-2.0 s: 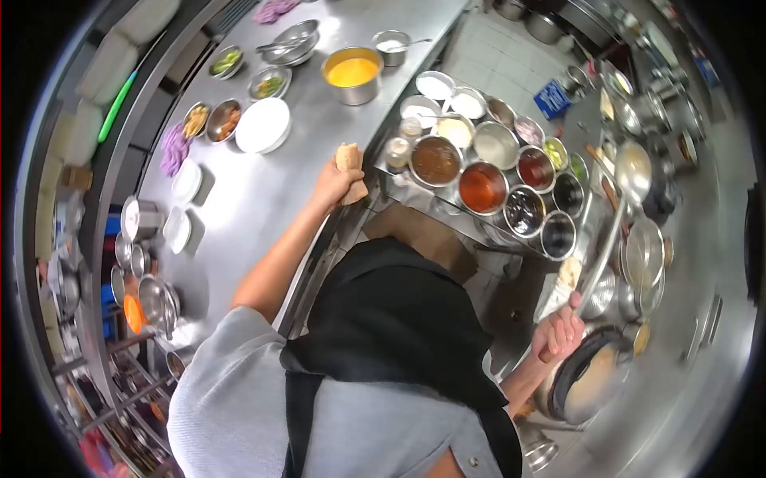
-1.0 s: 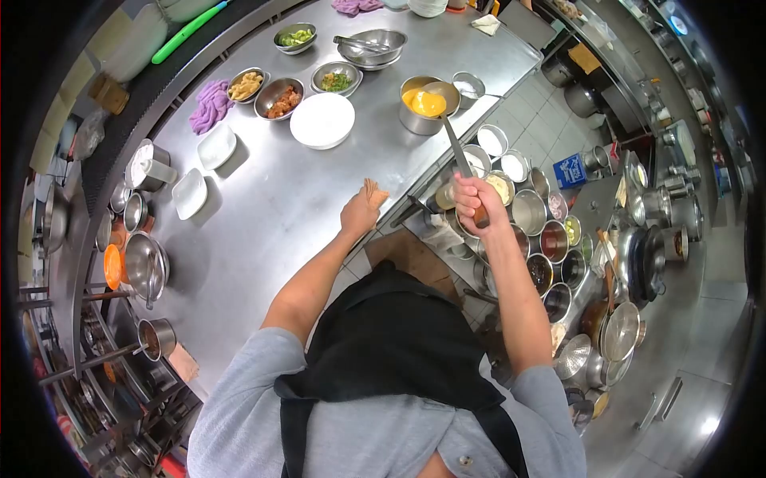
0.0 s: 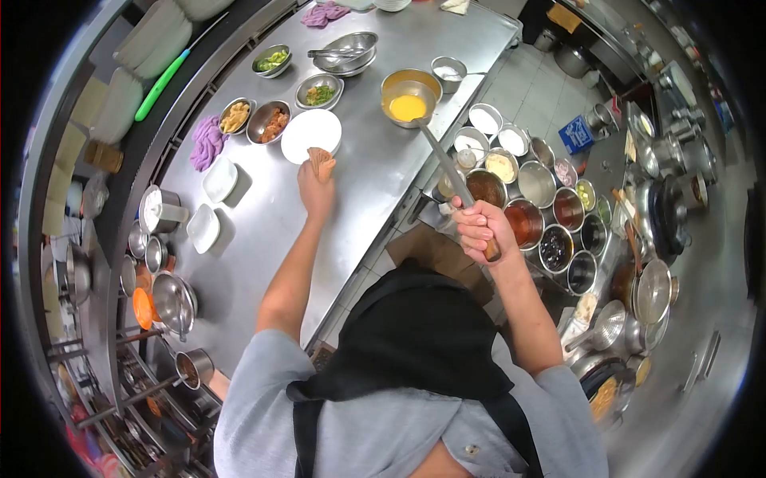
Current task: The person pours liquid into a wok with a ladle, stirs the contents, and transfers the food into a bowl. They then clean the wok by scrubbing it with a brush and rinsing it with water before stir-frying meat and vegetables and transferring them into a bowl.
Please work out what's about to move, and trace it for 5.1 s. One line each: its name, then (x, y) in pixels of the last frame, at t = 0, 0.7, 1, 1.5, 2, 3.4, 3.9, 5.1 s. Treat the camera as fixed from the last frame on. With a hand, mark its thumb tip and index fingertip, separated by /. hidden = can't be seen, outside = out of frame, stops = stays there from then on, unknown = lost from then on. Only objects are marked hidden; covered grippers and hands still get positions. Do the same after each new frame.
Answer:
long steel ladle with wooden handle: (442, 155) (495, 222) (575, 325) (620, 458) (612, 453) (621, 468) (599, 447) (652, 358)
folded orange cloth: (322, 163) (427, 269) (456, 275) (531, 316) (439, 263) (444, 247) (447, 251) (573, 284)
left hand: (327, 173)/(317, 162) (418, 279)/(427, 263) (446, 280)/(459, 271) (518, 315)/(530, 309) (441, 272)/(439, 264) (443, 260)/(440, 246) (450, 256)/(447, 250) (501, 314)/(503, 301)
right hand: (469, 208)/(464, 200) (535, 333)/(523, 320) (540, 445)/(536, 430) outside/(592, 475) (588, 467)/(593, 462) (600, 476)/(604, 473) (579, 449)/(578, 449) (641, 352)/(640, 351)

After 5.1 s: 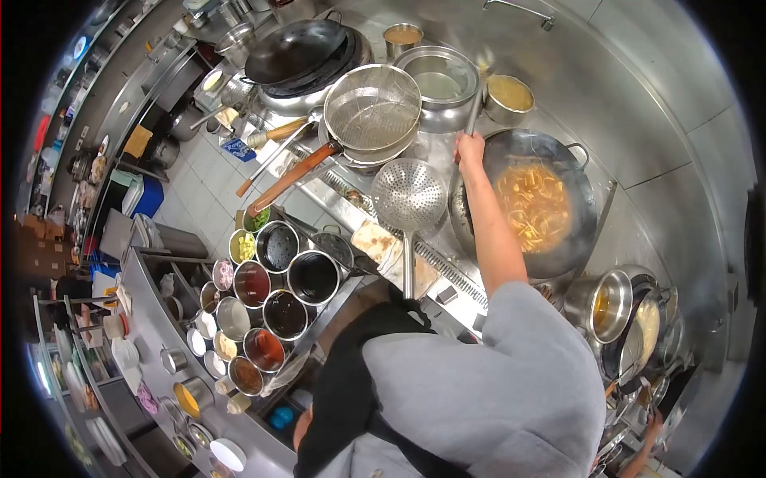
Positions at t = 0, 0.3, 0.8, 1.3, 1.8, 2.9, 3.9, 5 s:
long steel ladle with wooden handle: (475, 108) (459, 112) (434, 218) (385, 239) (363, 253) (368, 245) (371, 246) (429, 180)
folded orange cloth: (287, 365) (276, 355) (423, 212) (366, 259) (334, 267) (333, 258) (344, 264) (422, 220)
bamboo scrubbing brush: (527, 324) (527, 324) (527, 324) (532, 319) (406, 213) (428, 198) (414, 209) (541, 307)
left hand: (323, 416)/(318, 404) (291, 364)/(284, 344) (420, 203)/(438, 217) (366, 253)/(381, 262) (329, 258)/(348, 265) (330, 248)/(348, 254) (345, 256)/(356, 267) (429, 223)/(434, 224)
right hand: (459, 134)/(457, 136) (461, 135)/(467, 139) (424, 253)/(421, 259) (513, 329)/(531, 334) (412, 244)/(424, 238) (422, 224)/(434, 223) (415, 229)/(425, 232) (434, 284)/(421, 281)

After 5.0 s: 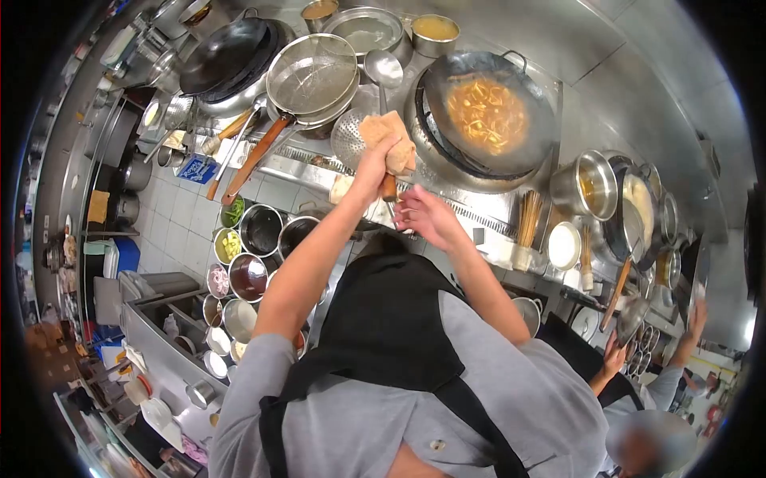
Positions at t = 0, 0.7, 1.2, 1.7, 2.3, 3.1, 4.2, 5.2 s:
long steel ladle with wooden handle: (383, 105) (409, 40) (391, 43) (399, 120) (407, 209) (375, 206) stops
folded orange cloth: (389, 140) (309, 204) (313, 243) (294, 300) (280, 437) (324, 407) (332, 413) (294, 472)
left hand: (396, 139)/(401, 142) (311, 200)/(323, 188) (312, 239)/(319, 228) (299, 300)/(300, 279) (280, 432)/(267, 426) (330, 409)/(329, 402) (334, 409)/(335, 411) (297, 464)/(289, 469)
right hand: (421, 194)/(408, 198) (403, 76)/(406, 81) (400, 54)/(406, 56) (426, 127)/(431, 133) (412, 254)/(417, 248) (268, 198)/(264, 190) (236, 217)/(235, 216) (236, 174)/(235, 175)

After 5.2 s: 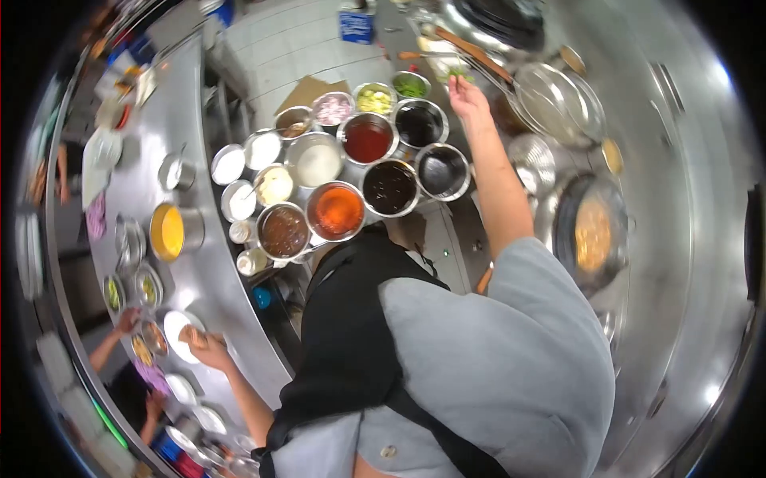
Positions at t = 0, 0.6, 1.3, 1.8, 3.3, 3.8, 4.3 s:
long steel ladle with wooden handle: (524, 185) (524, 185) (524, 185) (524, 185) (524, 185) (556, 255) (593, 287)
folded orange cloth: (194, 337) (216, 230) (529, 306) (524, 314) (490, 290) (544, 291) (565, 299)
pinch of chopped green scallions: (458, 74) (606, 242) hidden hidden hidden hidden hidden
left hand: (205, 332)/(190, 330) (245, 240)/(228, 224) (540, 312)/(535, 285) (539, 323)/(538, 296) (502, 299)/(502, 285) (553, 297)/(547, 284) (575, 298)/(566, 291)
right hand: (462, 75)/(459, 75) (660, 256)/(655, 257) (470, 311)/(477, 311) (469, 310)/(470, 313) (482, 279)/(483, 279) (495, 278)/(486, 274) (464, 295)/(472, 289)

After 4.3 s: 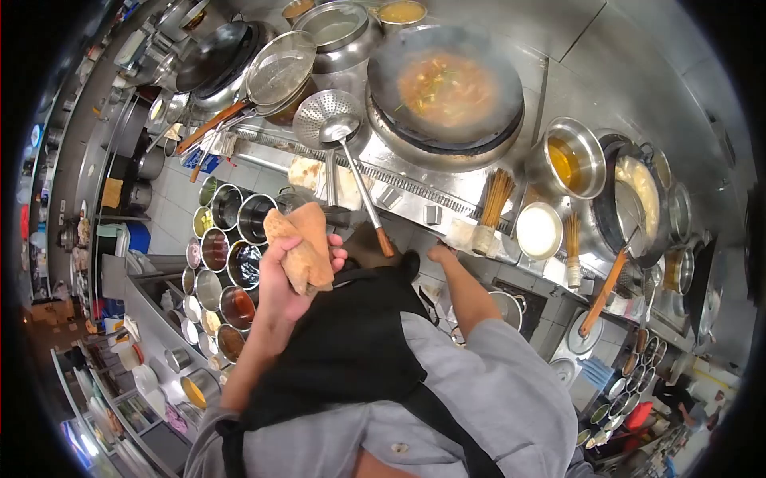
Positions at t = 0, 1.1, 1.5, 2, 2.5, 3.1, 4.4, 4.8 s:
long steel ladle with wooden handle: (357, 177) (550, 160) (558, 184) (471, 106) (478, 118) (464, 99) (455, 129) (439, 115)
folded orange cloth: (302, 246) (99, 214) (169, 188) (308, 161) (404, 141) (414, 137) stops
left hand: (296, 239)/(323, 225) (107, 236)/(118, 260) (90, 258)/(102, 280) (293, 155)/(360, 149) (401, 119)/(413, 130) (418, 124)/(420, 131) stops
right hand: (429, 255)/(436, 241) (530, 217)/(531, 217) (544, 226)/(542, 229) (475, 181)/(475, 174) (471, 163)/(469, 167) (467, 133)/(468, 141) (488, 202)/(494, 194) (452, 164)/(453, 167)

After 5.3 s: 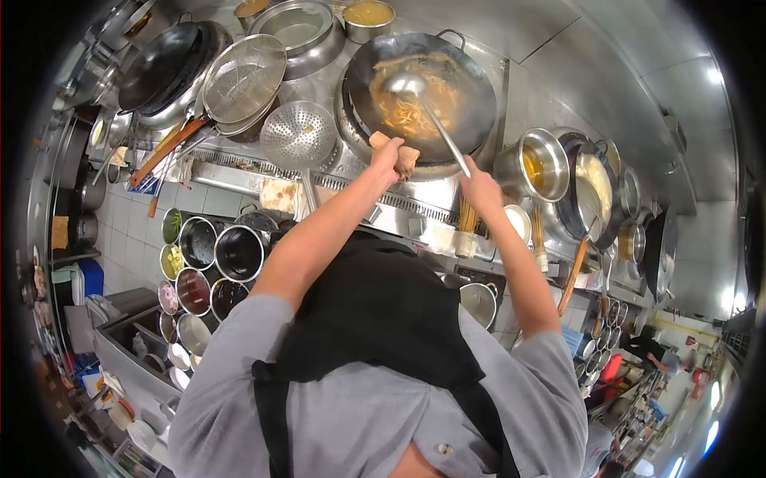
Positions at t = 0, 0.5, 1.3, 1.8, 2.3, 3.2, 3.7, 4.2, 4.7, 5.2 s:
long steel ladle with wooden handle: (438, 127) (488, 121) (409, 225) (292, 423) outside (265, 460) outside outside outside (270, 474)
folded orange cloth: (397, 153) (396, 156) (342, 300) (352, 445) outside (408, 477) outside outside outside outside
black wok with loop handles: (420, 97) (421, 98) (370, 186) (269, 433) outside outside outside outside outside outside
left hand: (401, 140)/(403, 144) (403, 141)/(405, 147) (347, 287)/(355, 287) (345, 442)/(346, 433) outside outside/(398, 476) outside outside outside outside
right hand: (465, 174)/(468, 159) (492, 154)/(493, 155) (480, 252)/(463, 256) (355, 406)/(354, 400) outside (266, 440)/(260, 437) outside/(293, 476) outside outside (270, 461)/(270, 456)

